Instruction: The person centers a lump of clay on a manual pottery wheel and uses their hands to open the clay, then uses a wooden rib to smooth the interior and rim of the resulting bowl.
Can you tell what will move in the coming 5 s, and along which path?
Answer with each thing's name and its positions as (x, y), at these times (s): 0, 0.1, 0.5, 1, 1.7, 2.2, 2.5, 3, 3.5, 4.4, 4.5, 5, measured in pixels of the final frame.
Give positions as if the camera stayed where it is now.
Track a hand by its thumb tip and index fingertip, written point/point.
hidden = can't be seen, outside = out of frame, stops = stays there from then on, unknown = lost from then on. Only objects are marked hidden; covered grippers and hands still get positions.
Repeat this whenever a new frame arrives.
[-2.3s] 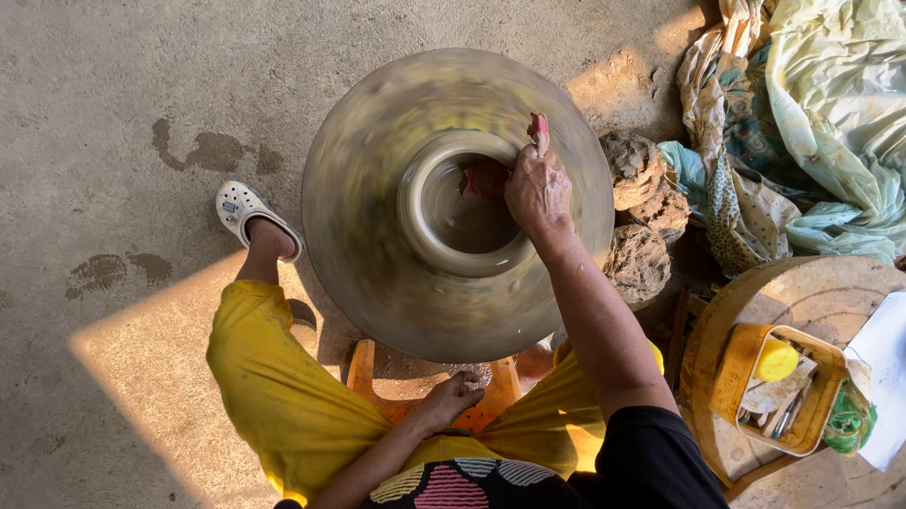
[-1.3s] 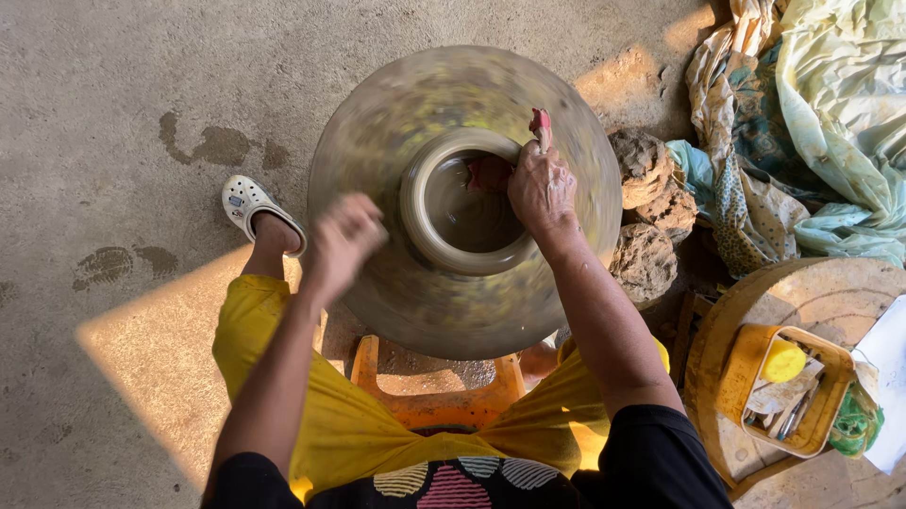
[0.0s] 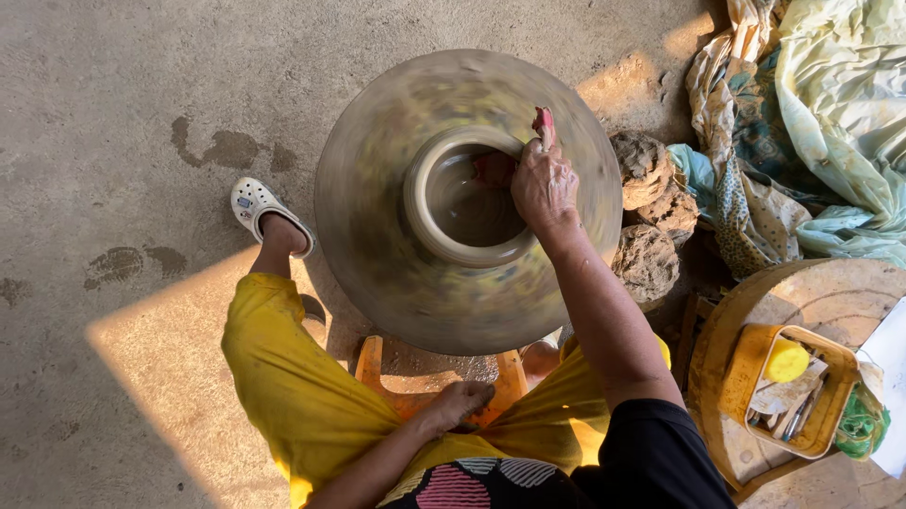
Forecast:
left hand: (489, 386)/(488, 395) (488, 391)/(484, 382) (322, 173)/(292, 161) (499, 403)/(498, 386) (323, 230)/(304, 240) (479, 384)/(481, 378) (310, 187)/(293, 181) (502, 407)/(500, 381) (496, 407)/(489, 385) stops
right hand: (528, 160)/(537, 150) (528, 161)/(538, 150) (531, 167)/(542, 153) (530, 163)/(539, 149) (536, 161)/(551, 144) (533, 159)/(545, 145) (534, 158)/(548, 144) (532, 157)/(549, 137) (517, 175)/(553, 147) (539, 175)/(547, 165) (540, 175)/(547, 165) (548, 173)/(552, 164)

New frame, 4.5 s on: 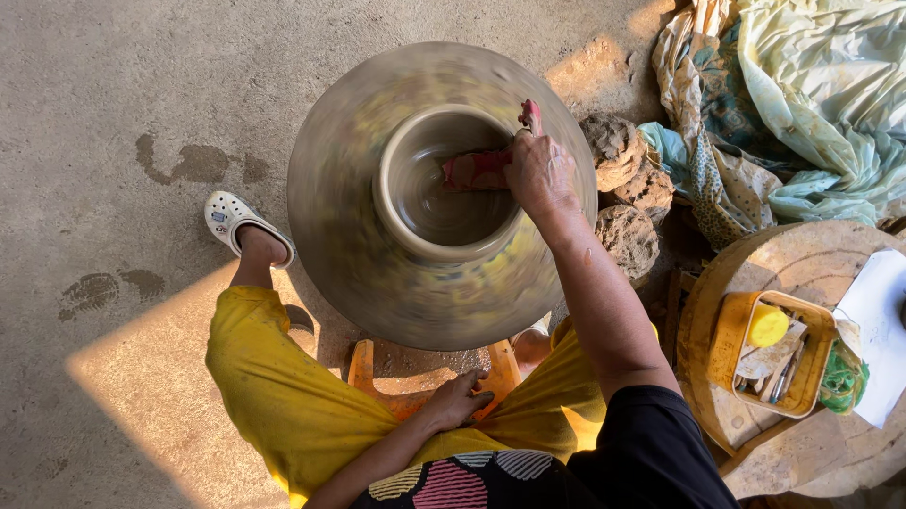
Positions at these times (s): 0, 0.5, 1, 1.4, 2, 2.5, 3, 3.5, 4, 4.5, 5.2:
wet clay bowl: (452, 182) (452, 182) (451, 177) (449, 179) (463, 172) (463, 172) (463, 172) (463, 172) (463, 172) (463, 172) (439, 158)
red wet cloth: (487, 167) (490, 166) (488, 171) (487, 175) (533, 161) outside (595, 389) (602, 366) (602, 366) hidden hidden
flat wooden rib: hidden hidden hidden hidden hidden (735, 458) (671, 448) (640, 444) (620, 441) (576, 185) (520, 186)
left hand: (491, 397)/(483, 375) (490, 398)/(481, 375) (489, 397)/(480, 375) (489, 398)/(480, 374) (488, 399)/(481, 372) (464, 395)/(458, 368) (459, 392)/(454, 362) (461, 398)/(455, 366) (318, 254)/(306, 242) (509, 225)/(491, 191) (521, 158)/(503, 175)
right hand: (515, 164)/(521, 153) (523, 162)/(526, 152) (521, 170)/(526, 154) (520, 173)/(525, 156) (556, 165)/(574, 142) (885, 403)/outside (599, 395)/(604, 381) (600, 373)/(608, 377) (629, 446)/(627, 437) (575, 189)/(580, 187) (505, 199)/(517, 175)

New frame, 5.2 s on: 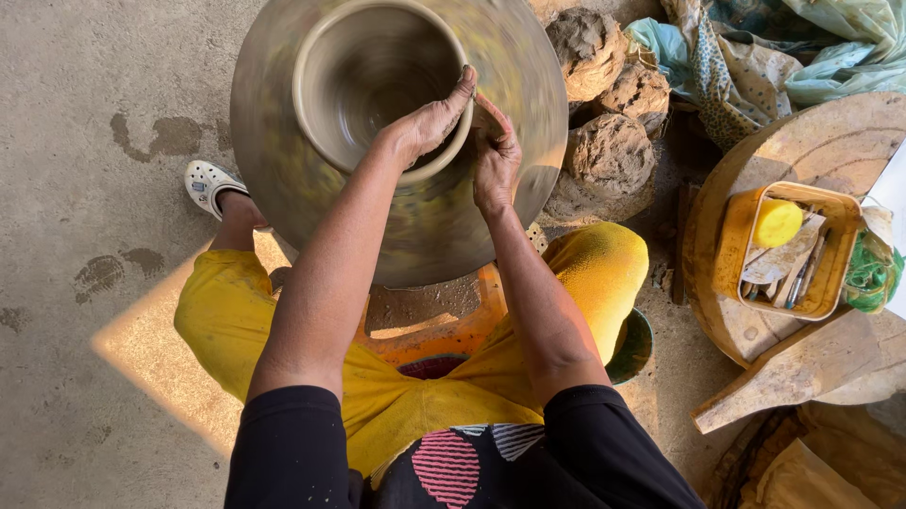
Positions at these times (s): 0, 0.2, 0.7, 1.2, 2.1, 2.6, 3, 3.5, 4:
flat wooden rib: (490, 113) (490, 118) (484, 122) (477, 124) (477, 126) (478, 127) (478, 130) (480, 131) (486, 132)
left hand: (471, 75)/(473, 105) (472, 74)/(471, 104) (472, 71)/(460, 99) (464, 70)/(453, 97) (463, 77)/(453, 84) (469, 78)/(457, 81) (469, 82)/(450, 87) (469, 86)/(457, 99) (229, 88)/(151, 72)

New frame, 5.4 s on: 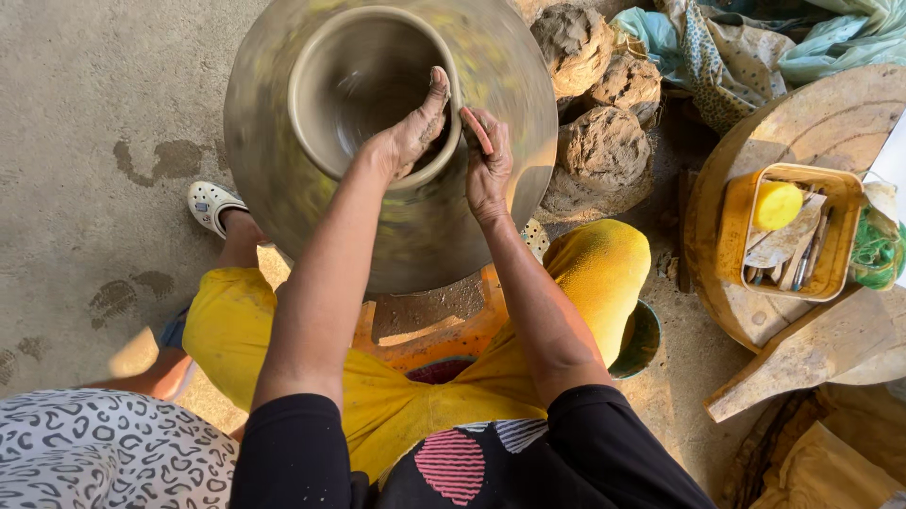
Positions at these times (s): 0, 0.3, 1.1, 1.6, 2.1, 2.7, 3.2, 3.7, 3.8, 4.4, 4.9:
left hand: (435, 75)/(452, 100) (439, 73)/(444, 109) (437, 71)/(439, 94) (440, 73)/(433, 87) (434, 68)/(439, 80) (445, 73)/(442, 88) (455, 71)/(449, 72) (453, 88)/(453, 78) (455, 94)/(455, 87) (458, 97)/(461, 101) (457, 97)/(458, 92)

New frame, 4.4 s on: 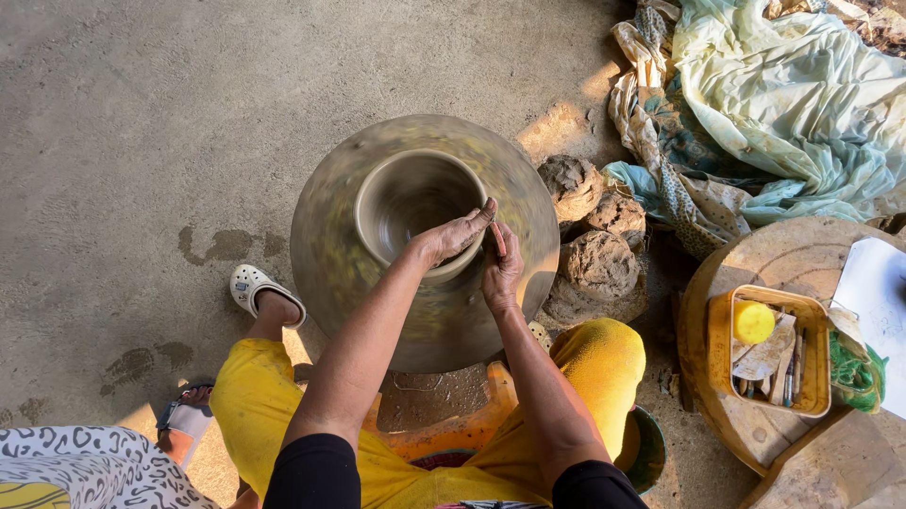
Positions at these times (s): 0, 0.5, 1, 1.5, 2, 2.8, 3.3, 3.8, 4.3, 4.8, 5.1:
left hand: (489, 204)/(486, 212) (489, 204)/(484, 206) (488, 205)/(487, 213) (303, 220)/(269, 225) (318, 313)/(321, 313) (458, 193)/(458, 204) (469, 190)/(478, 199) (470, 193)/(470, 207) (470, 193)/(467, 210) (475, 195)/(470, 207) (481, 195)/(483, 220)

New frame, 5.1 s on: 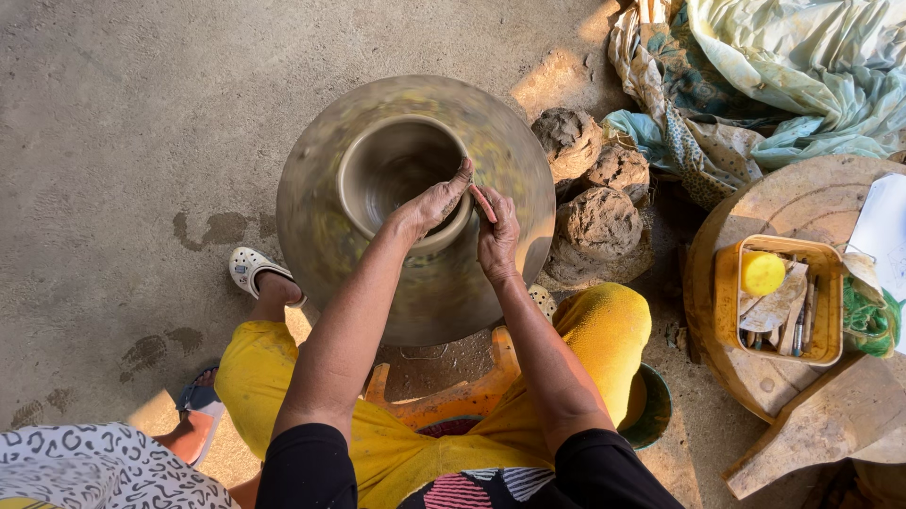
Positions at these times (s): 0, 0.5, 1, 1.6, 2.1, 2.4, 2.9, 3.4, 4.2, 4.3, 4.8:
left hand: (467, 164)/(474, 191) (468, 163)/(474, 188) (467, 164)/(469, 181) (472, 164)/(474, 183) (472, 164)/(479, 186) (462, 172)/(470, 182) (330, 272)/(308, 300) (433, 219)/(426, 198) (468, 159)/(471, 174) (468, 161)/(478, 181) (481, 167)/(476, 188)

